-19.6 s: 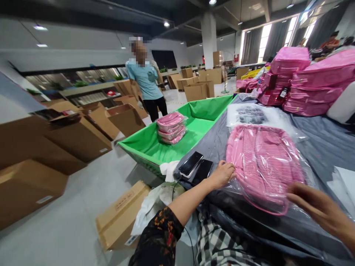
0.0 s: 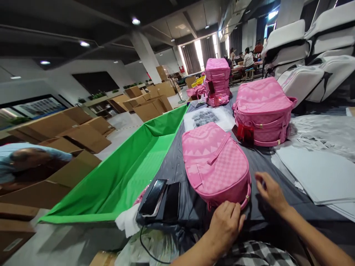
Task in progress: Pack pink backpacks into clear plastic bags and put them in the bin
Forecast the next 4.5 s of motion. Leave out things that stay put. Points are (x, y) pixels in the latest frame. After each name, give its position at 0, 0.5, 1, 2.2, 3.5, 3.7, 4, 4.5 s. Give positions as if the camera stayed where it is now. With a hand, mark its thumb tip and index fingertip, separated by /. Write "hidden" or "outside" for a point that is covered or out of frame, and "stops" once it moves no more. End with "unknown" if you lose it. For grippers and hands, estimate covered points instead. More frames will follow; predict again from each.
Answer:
pink patterned backpack: (216, 164) (217, 162) (223, 165) (224, 174) (214, 161) stops
left hand: (243, 207)/(243, 201) (250, 185)/(247, 195) (258, 212)/(251, 208) (208, 218)/(201, 198) (219, 194)/(220, 186) stops
right hand: (254, 178)/(250, 172) (254, 192)/(251, 195) (236, 215)/(238, 215) (253, 200)/(258, 196) (351, 199)/(350, 205) (341, 196)/(335, 196) (333, 193)/(326, 186) (337, 194)/(322, 186)

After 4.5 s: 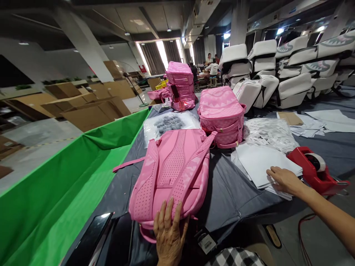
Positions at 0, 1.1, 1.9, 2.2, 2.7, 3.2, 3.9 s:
white tissue paper sheet: hidden hidden (267, 167) (269, 165) (251, 238) (229, 236) hidden
left hand: (183, 213)/(180, 204) (185, 214)/(179, 204) (184, 214)/(180, 204) (175, 214)/(170, 201) (227, 220)/(228, 218) (186, 229)/(185, 221) (204, 233)/(205, 221)
right hand: (278, 182)/(269, 177) (284, 191)/(275, 188) (275, 189)/(278, 192) (280, 181)/(280, 181) (229, 211)/(228, 201) (211, 217)/(211, 214) (179, 216)/(194, 217)

